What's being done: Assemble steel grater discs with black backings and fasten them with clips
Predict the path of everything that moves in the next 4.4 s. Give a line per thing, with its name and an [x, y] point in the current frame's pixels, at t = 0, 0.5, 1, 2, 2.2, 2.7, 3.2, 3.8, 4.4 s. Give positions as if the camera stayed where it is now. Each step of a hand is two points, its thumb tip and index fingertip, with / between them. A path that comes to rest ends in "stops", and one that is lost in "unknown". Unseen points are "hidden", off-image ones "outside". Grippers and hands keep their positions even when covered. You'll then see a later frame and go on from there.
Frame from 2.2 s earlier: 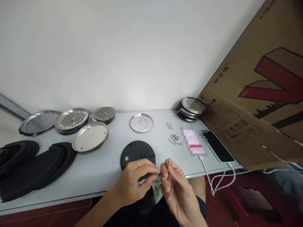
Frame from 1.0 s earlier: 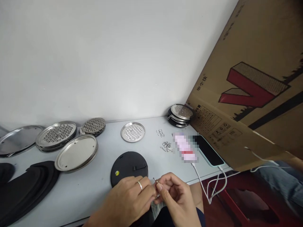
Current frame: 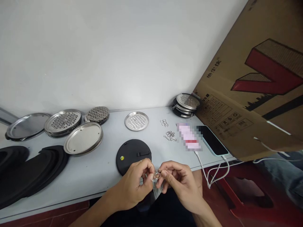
small metal wire clip: [156, 176] [157, 177] [156, 170] [155, 169] [152, 173] [156, 175] [157, 171] [152, 165] [155, 151]
left hand: [154, 175]/[151, 179] [154, 175]/[153, 179] [153, 166]/[154, 171] [147, 168]/[152, 174] [148, 172]/[148, 177] [150, 178]/[153, 185] [150, 176]/[155, 177] [148, 163]/[153, 163] [144, 166]/[148, 149]
right hand: [161, 170]/[158, 174] [159, 172]/[157, 177] [159, 168]/[156, 169] [159, 166]/[155, 167] [156, 171]/[153, 172] [158, 163]/[158, 164] [159, 169]/[158, 162] [154, 169]/[149, 168] [156, 155]/[152, 150]

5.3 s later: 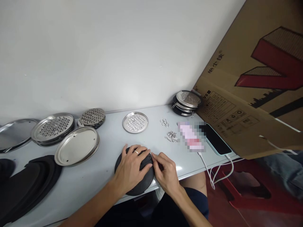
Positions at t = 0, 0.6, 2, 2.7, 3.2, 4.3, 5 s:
black-backed round grater assembly: [135, 172] [134, 171] [134, 171] [133, 168] [133, 170] [200, 95] [191, 95]
small metal wire clip: [151, 154] [150, 155] [150, 157] [151, 158] [156, 161] hidden hidden
left hand: [147, 163]/[152, 152] [146, 159]/[150, 152] [146, 159]/[151, 155] [147, 159]/[152, 158] [147, 161]/[152, 155] [125, 172]/[128, 163] [123, 170]/[126, 163]
right hand: [154, 159]/[147, 154] [155, 161]/[148, 153] [153, 162]/[148, 160] [153, 166]/[146, 161] [155, 164]/[155, 159] [201, 96]/[197, 95] [157, 122]/[157, 123]

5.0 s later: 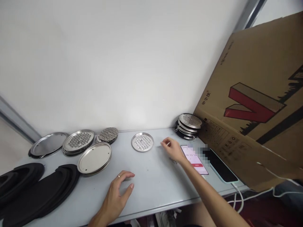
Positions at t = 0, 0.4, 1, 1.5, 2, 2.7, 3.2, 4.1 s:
plain shiny steel plate: [49, 143] [49, 143] [49, 143] [49, 144] [50, 146] [92, 136] [141, 181] [142, 181]
left hand: [131, 183]/[134, 178] [92, 175]/[94, 166] [59, 153]/[48, 149] [60, 152]/[57, 151] [59, 152]/[58, 152] [80, 150]/[81, 148] [131, 199]/[140, 202] [119, 137]/[107, 130]
right hand: [162, 143]/[162, 144] [138, 157]/[138, 149] [139, 155]/[141, 147] [141, 154]/[141, 148] [142, 155]/[142, 150] [142, 154]/[143, 148] [153, 146]/[152, 145] [148, 150]/[147, 153]

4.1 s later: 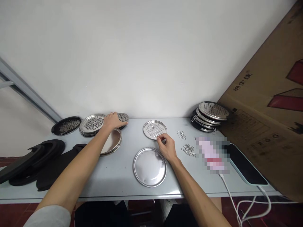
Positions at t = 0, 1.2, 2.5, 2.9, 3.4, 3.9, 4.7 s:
small flat steel grater disc: [120, 118] [152, 166] [153, 168] [153, 165] stops
left hand: [128, 123]/[117, 115] [155, 185]/[158, 155] [154, 189]/[160, 163] [145, 172]/[147, 157] [144, 164]/[145, 153] [139, 156]/[145, 152] [141, 154]/[146, 154]
right hand: [158, 137]/[158, 141] [163, 134]/[162, 140] [162, 135]/[160, 141] [170, 174]/[167, 167] [161, 184]/[157, 173] [153, 186]/[151, 174] [154, 184]/[151, 174]

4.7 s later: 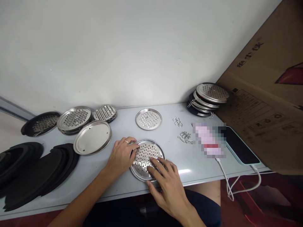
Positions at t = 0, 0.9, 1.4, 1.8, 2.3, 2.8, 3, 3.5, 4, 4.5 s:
plain shiny steel plate: [147, 160] [147, 161] [148, 160] [148, 159] [148, 162] [149, 164] [151, 163] [153, 169] [153, 170] [151, 168]
small flat steel grater disc: [147, 158] [147, 159] [147, 159] [148, 159] [149, 160] [151, 163] [153, 162] [154, 167] [154, 169] [152, 165]
left hand: [134, 149]/[139, 148] [139, 173]/[140, 148] [141, 173]/[140, 150] [144, 171]/[140, 152] [147, 174]/[140, 152] [156, 157]/[161, 155] [154, 151]/[161, 153] [157, 156]/[163, 154] [160, 165]/[161, 157] [147, 159]/[152, 146]
right hand: [149, 180]/[146, 169] [151, 180]/[148, 167] [151, 180]/[150, 166] [152, 179]/[151, 165] [157, 173]/[158, 158] [160, 172]/[160, 160] [160, 172]/[160, 159] [162, 168]/[161, 159] [161, 170]/[160, 161] [158, 183]/[164, 166]

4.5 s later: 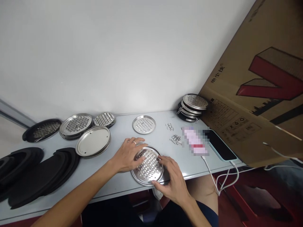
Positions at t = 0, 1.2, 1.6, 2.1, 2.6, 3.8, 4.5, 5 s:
plain shiny steel plate: [147, 166] [146, 158] [146, 158] [146, 158] [146, 158] [146, 158] [146, 158] hidden
small flat steel grater disc: [148, 164] hidden [146, 157] [146, 157] [146, 157] [146, 157] [146, 157] hidden
cream metal plate with mounting holes: [93, 141] [140, 150] [134, 145] [92, 139] stops
rimmed steel grater disc: [76, 124] [76, 124] [76, 124] [76, 124] [77, 124] [75, 126] [130, 141] [146, 158]
left hand: [144, 158]/[148, 147] [123, 147]/[126, 150] [124, 145]/[123, 147] [95, 151]/[97, 154] [74, 133]/[74, 133] [77, 135]/[74, 137] [111, 137]/[111, 138] [134, 154]/[132, 151]
right hand: [153, 180]/[158, 163] [162, 164]/[164, 149] [159, 160]/[158, 150] [159, 162]/[160, 154] [160, 162]/[161, 155] [161, 163]/[161, 157] [166, 158]/[163, 152] [158, 158]/[158, 150]

